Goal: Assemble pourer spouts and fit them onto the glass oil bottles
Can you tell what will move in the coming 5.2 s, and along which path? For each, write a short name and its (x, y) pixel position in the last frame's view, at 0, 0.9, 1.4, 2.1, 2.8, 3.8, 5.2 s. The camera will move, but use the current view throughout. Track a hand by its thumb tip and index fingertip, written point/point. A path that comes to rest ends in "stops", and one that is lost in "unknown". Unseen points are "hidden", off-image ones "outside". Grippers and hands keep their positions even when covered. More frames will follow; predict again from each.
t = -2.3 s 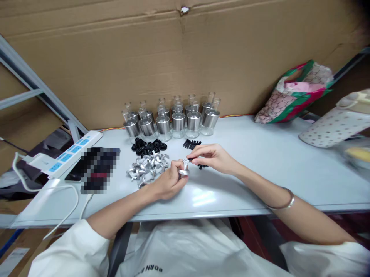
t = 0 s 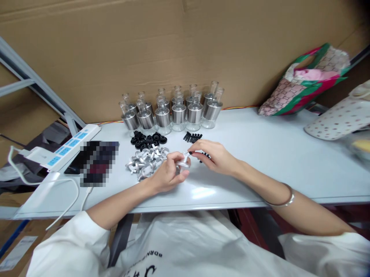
silver pourer spout: (183, 162) (186, 160) (185, 160) (191, 148) (191, 149) (191, 159) (193, 163)
left hand: (188, 172)/(182, 160) (188, 169)/(186, 163) (183, 165)/(184, 162) (130, 130)/(132, 127) (133, 133)/(133, 135) (177, 156)/(177, 161) (184, 164)/(181, 163)
right hand: (194, 154)/(189, 155) (192, 153)/(193, 159) (192, 151)/(203, 162) (196, 143)/(192, 145) (196, 144)/(193, 147) (190, 155)/(183, 154) (189, 157)/(190, 160)

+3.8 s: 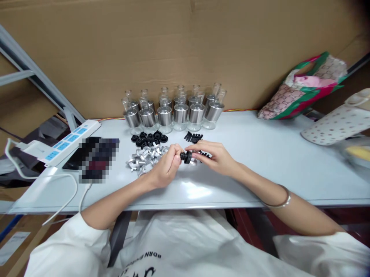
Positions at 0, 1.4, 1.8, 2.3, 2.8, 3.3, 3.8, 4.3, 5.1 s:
left hand: (178, 155)/(178, 160) (185, 163)/(181, 162) (184, 162)/(180, 162) (188, 165)/(182, 161) (190, 168)/(183, 164) (193, 169)/(183, 166) (190, 165)/(181, 165) (188, 168)/(181, 164) (183, 165)/(180, 163)
right hand: (192, 155)/(185, 153) (191, 157)/(191, 160) (198, 152)/(198, 148) (196, 159)/(195, 154) (196, 164)/(198, 158) (195, 164)/(199, 161) (193, 162)/(197, 160) (193, 161)/(196, 161) (190, 156)/(187, 156)

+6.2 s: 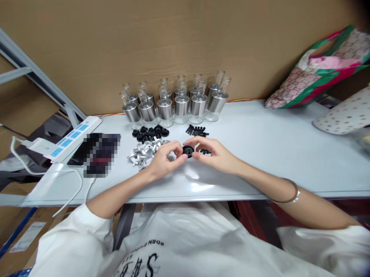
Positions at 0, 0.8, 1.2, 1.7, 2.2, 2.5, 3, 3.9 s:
silver pourer spout: (191, 150) (191, 155) (190, 160) (190, 164) (190, 166) (189, 166) (188, 145) (185, 148)
black ribbed stopper: (188, 152) (189, 154) (189, 155) (189, 159) (189, 160) (188, 162) (188, 151) (181, 154)
left hand: (186, 155)/(178, 159) (188, 159)/(181, 158) (189, 161)/(187, 153) (188, 165)/(185, 157) (187, 166)/(183, 160) (188, 170)/(184, 159) (190, 156)/(189, 147) (189, 156)/(184, 153)
right hand: (193, 153)/(184, 148) (193, 159)/(184, 150) (192, 162)/(187, 154) (194, 164)/(192, 160) (195, 166)/(192, 162) (195, 167)/(192, 164) (191, 155)/(195, 153) (210, 133)/(208, 135)

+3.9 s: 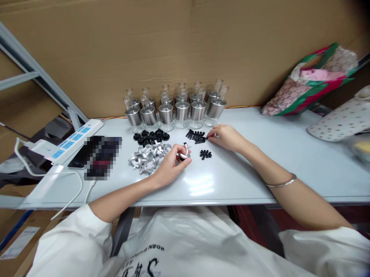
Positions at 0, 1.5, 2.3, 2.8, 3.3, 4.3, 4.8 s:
silver pourer spout: (186, 152) (187, 160) (188, 159) (187, 157) (187, 156) (190, 162) (193, 165)
thin black flip lid: hidden (193, 148) (192, 150) (191, 145) (192, 149) (192, 153) (191, 158)
left hand: (190, 160)/(185, 157) (196, 170)/(187, 144) (196, 168)/(187, 139) (195, 167)/(187, 139) (193, 164)/(189, 142) (192, 161)/(192, 153) (194, 162)/(189, 159)
right hand: (210, 138)/(207, 139) (198, 148)/(207, 152) (196, 152)/(203, 157) (196, 149)/(204, 154) (196, 154)/(204, 159) (194, 155)/(194, 154) (194, 157)/(193, 158)

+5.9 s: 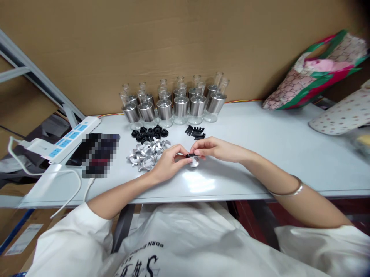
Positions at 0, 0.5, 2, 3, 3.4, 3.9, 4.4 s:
silver pourer spout: (194, 162) (195, 163) (197, 159) stops
right hand: (193, 154)/(193, 157) (195, 158)/(193, 159) (191, 144)/(191, 152) (191, 143)/(192, 146) (191, 142)/(191, 146) (190, 144)/(189, 144) (193, 148)/(189, 145)

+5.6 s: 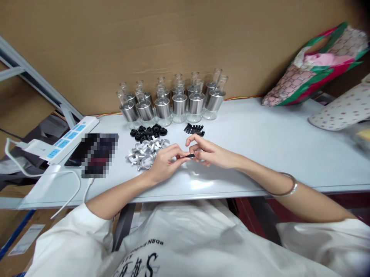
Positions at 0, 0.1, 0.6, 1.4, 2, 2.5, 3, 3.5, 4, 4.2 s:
silver pourer spout: hidden hidden hidden (197, 159) (198, 156) (201, 155) (207, 161) (204, 156) (203, 149) (196, 140)
black ribbed stopper: hidden hidden hidden hidden (204, 161) (208, 159) (214, 164) hidden hidden hidden
thin black flip lid: (190, 155) (189, 155) (189, 154) (191, 158) (191, 149) (191, 150) (195, 152) (196, 146) (198, 142) (194, 132)
right hand: (195, 158)/(189, 148) (194, 157)/(189, 148) (194, 155)/(190, 147) (187, 149)/(187, 148) (197, 137)/(183, 152) (197, 140)/(188, 153) (194, 150)/(195, 160) (192, 149)/(188, 149) (192, 146)/(190, 147) (191, 147)/(187, 129)

